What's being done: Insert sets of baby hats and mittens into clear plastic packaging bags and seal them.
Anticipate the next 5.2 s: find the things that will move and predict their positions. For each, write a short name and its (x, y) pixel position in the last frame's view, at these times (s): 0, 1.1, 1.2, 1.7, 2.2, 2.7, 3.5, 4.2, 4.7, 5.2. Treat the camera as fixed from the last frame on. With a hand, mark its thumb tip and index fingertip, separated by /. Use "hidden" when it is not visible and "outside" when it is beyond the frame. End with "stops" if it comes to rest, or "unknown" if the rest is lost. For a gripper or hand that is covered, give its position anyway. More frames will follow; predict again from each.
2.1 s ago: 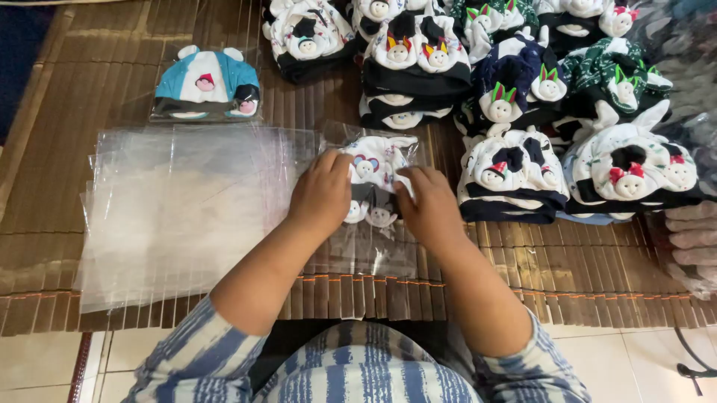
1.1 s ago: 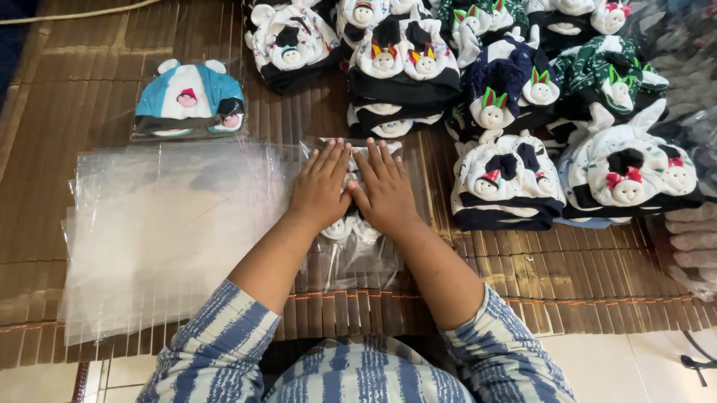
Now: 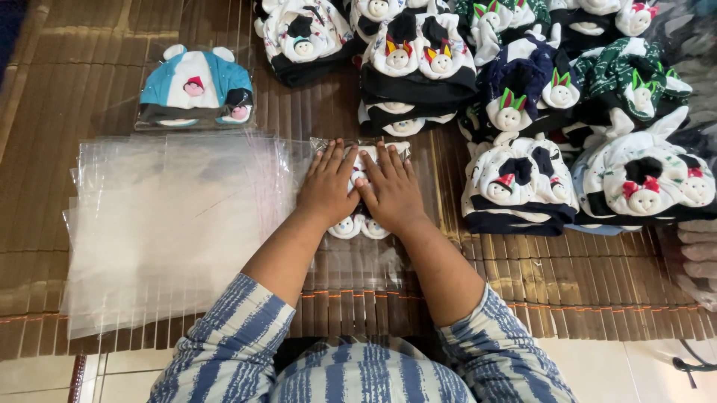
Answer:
left hand: (359, 185)/(355, 146) (363, 207)/(358, 175) (341, 203)/(332, 175) (310, 231)/(297, 209) (310, 233)/(304, 225) (307, 233)/(307, 230) (307, 234)/(301, 226) (304, 241)/(292, 221) (298, 224)/(292, 198) (303, 247)/(316, 226)
right hand: (357, 182)/(363, 153) (381, 195)/(380, 171) (404, 192)/(410, 175) (414, 231)/(419, 227) (414, 219)/(418, 220) (405, 217)/(411, 218) (405, 244)/(412, 232) (404, 245)/(405, 239) (413, 228)/(413, 224) (421, 241)/(422, 235)

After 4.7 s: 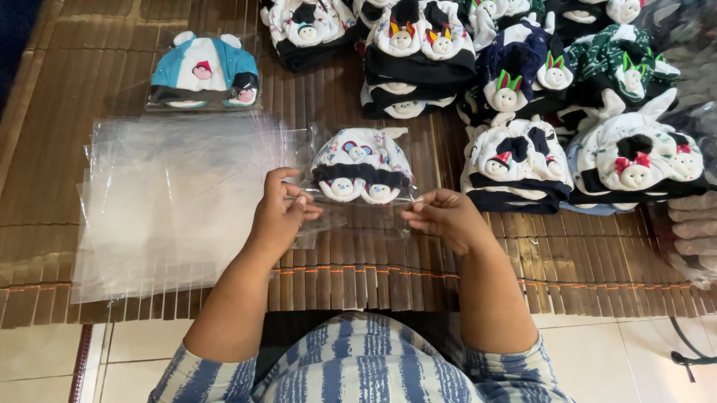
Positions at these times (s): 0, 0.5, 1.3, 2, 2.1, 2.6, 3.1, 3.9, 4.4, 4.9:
left hand: (301, 200)/(295, 175) (305, 223)/(319, 202) (358, 163)/(354, 136) (374, 147)/(363, 121) (372, 146)/(362, 121) (371, 147)/(364, 121) (372, 146)/(363, 118) (373, 147)/(363, 117) (374, 150)/(356, 119) (341, 146)/(343, 122)
right hand: (414, 207)/(413, 204) (421, 220)/(423, 214) (366, 163)/(376, 135) (358, 159)/(365, 130) (358, 157)/(365, 130) (359, 156)/(366, 129) (363, 154)/(367, 126) (363, 155)/(366, 126) (361, 161)/(372, 124) (340, 215)/(346, 160)

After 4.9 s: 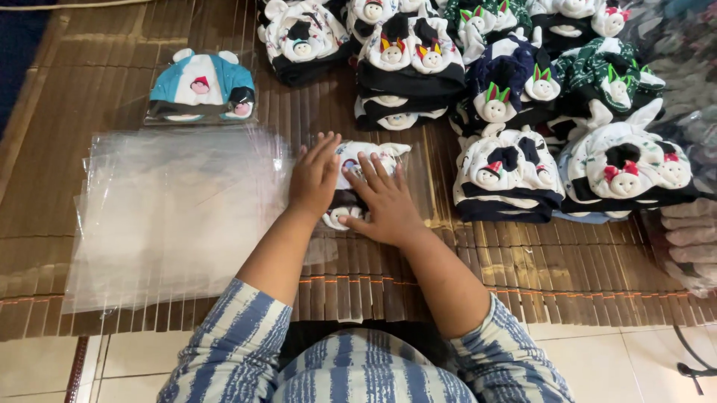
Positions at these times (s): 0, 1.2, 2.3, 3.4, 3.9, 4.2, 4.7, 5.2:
clear bag with white floral knotted hat and mittens set: (362, 187) (363, 183) (201, 78) (194, 73) stops
white floral baby hat with round ears: (307, 48) (307, 48) (307, 48) (307, 48) (304, 38) (305, 32) (312, 102) (348, 174)
white baby mitten with teal-hatted doll face: (299, 40) (299, 40) (299, 40) (299, 40) (304, 34) (306, 29) (308, 104) (340, 183)
white baby mitten with black cuff: (325, 35) (325, 35) (325, 35) (325, 35) (327, 27) (328, 26) (332, 98) (368, 175)
left hand: (338, 157)/(340, 134) (339, 177)/(331, 176) (143, 83)/(132, 60) (290, 46)/(268, 26) (298, 46)/(273, 37) (305, 37)/(278, 21) (309, 108)/(284, 106) (339, 192)/(324, 174)
right hand: (338, 222)/(343, 170) (345, 233)/(346, 179) (354, 210)/(359, 165) (353, 217)/(355, 169) (350, 219)/(356, 168) (351, 219)/(356, 170) (353, 221)/(358, 179) (383, 204)/(376, 187)

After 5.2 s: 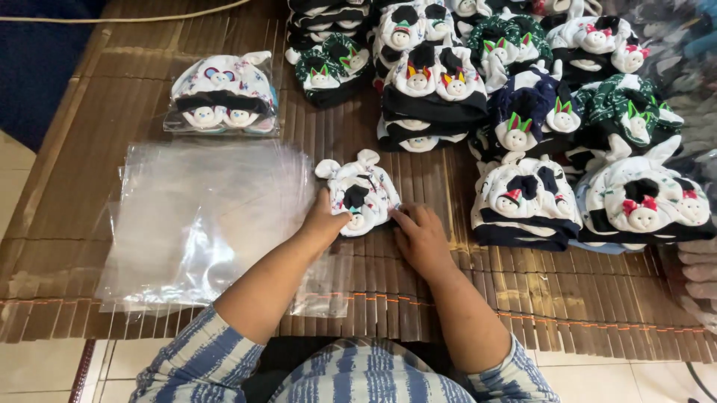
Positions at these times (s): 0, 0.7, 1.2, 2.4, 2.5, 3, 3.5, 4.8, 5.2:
white floral baby hat with round ears: (362, 198) (368, 205) (368, 207) (368, 207) (371, 204) (373, 200) (373, 188) (376, 200) (376, 199)
white baby mitten with teal-hatted doll face: (354, 207) (361, 214) (317, 180) (307, 192) stops
white baby mitten with black cuff: (381, 199) (388, 209) (393, 203) (423, 212) (425, 214) (441, 205) (387, 212) (396, 236) (388, 234)
left hand: (353, 216)/(338, 197) (371, 242)/(350, 201) (302, 194)/(302, 169) (339, 236)/(347, 206) (353, 245)/(369, 212) (367, 207)/(364, 196) (369, 199)/(369, 197) (349, 226)/(363, 206) (351, 228)/(363, 207)
right hand: (395, 229)/(390, 212) (394, 244)/(396, 226) (409, 214)/(409, 211) (426, 238)/(424, 217) (428, 237)/(429, 221) (441, 220)/(444, 201) (377, 230)/(373, 223) (414, 235)/(413, 230) (393, 231)/(394, 222)

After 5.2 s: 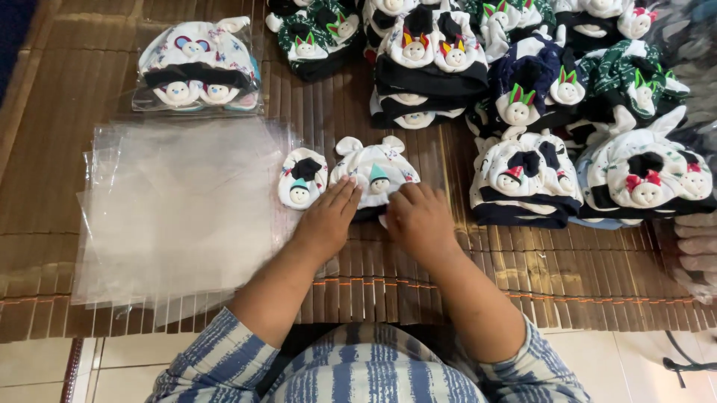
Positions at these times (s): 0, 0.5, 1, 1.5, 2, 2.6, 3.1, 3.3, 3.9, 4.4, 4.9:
white floral baby hat with round ears: (374, 179) (381, 178) (377, 184) (376, 176) (373, 176) (374, 166) (369, 164) (370, 163) (369, 167) (364, 162) (379, 176)
white baby mitten with teal-hatted doll face: (303, 178) (299, 160) (391, 159) (374, 199) (356, 206) (362, 199) (347, 195) (349, 190) (347, 203) (349, 198) (359, 214)
white baby mitten with black cuff: (389, 218) (398, 211) (398, 211) (398, 211) (398, 211) (398, 211) (398, 211) (398, 211) (389, 206) (383, 202) (397, 218)
left hand: (348, 210)/(360, 188) (301, 204)/(305, 182) (358, 214)/(357, 198) (351, 202)/(343, 190) (341, 186)/(339, 185) (348, 185)/(342, 188) (325, 190)/(329, 192) (327, 194)/(330, 193) (324, 205)/(326, 194) (341, 197)/(341, 200) (341, 210)/(338, 218)
right hand: (392, 213)/(393, 203) (305, 200)/(295, 168) (406, 167)/(407, 159) (386, 224)/(384, 202) (356, 231)/(345, 216) (367, 211)/(359, 193) (355, 207)/(352, 191) (356, 196)/(358, 179) (374, 214)/(361, 200) (401, 208)/(401, 194) (417, 219)/(423, 208)

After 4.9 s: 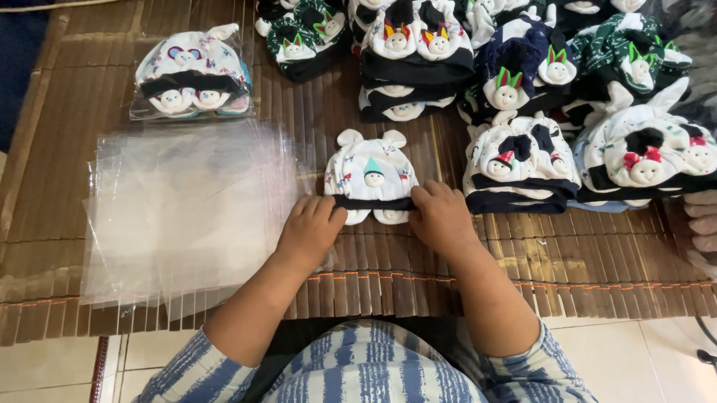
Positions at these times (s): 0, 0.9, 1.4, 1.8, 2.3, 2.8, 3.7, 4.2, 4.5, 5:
white floral baby hat with round ears: (371, 175) (368, 177) (368, 175) (371, 176) (375, 182) (371, 175) (399, 179) (414, 181) stops
empty clear plastic bag: hidden hidden hidden hidden hidden hidden (299, 195) (299, 179) stops
left hand: (336, 211)/(334, 219) (362, 182)/(361, 148) (349, 175)/(308, 161) (353, 187)/(322, 179) (365, 194)/(342, 169) (364, 209)/(359, 158) (348, 242)/(345, 209) (334, 222)/(344, 197) (332, 227)/(360, 216) (322, 235)/(339, 201)
right hand: (415, 215)/(419, 203) (368, 179)/(368, 152) (386, 176)/(417, 160) (389, 183)/(413, 176) (392, 181)/(393, 163) (350, 194)/(374, 160) (407, 196)/(415, 166) (426, 200)/(430, 173) stops

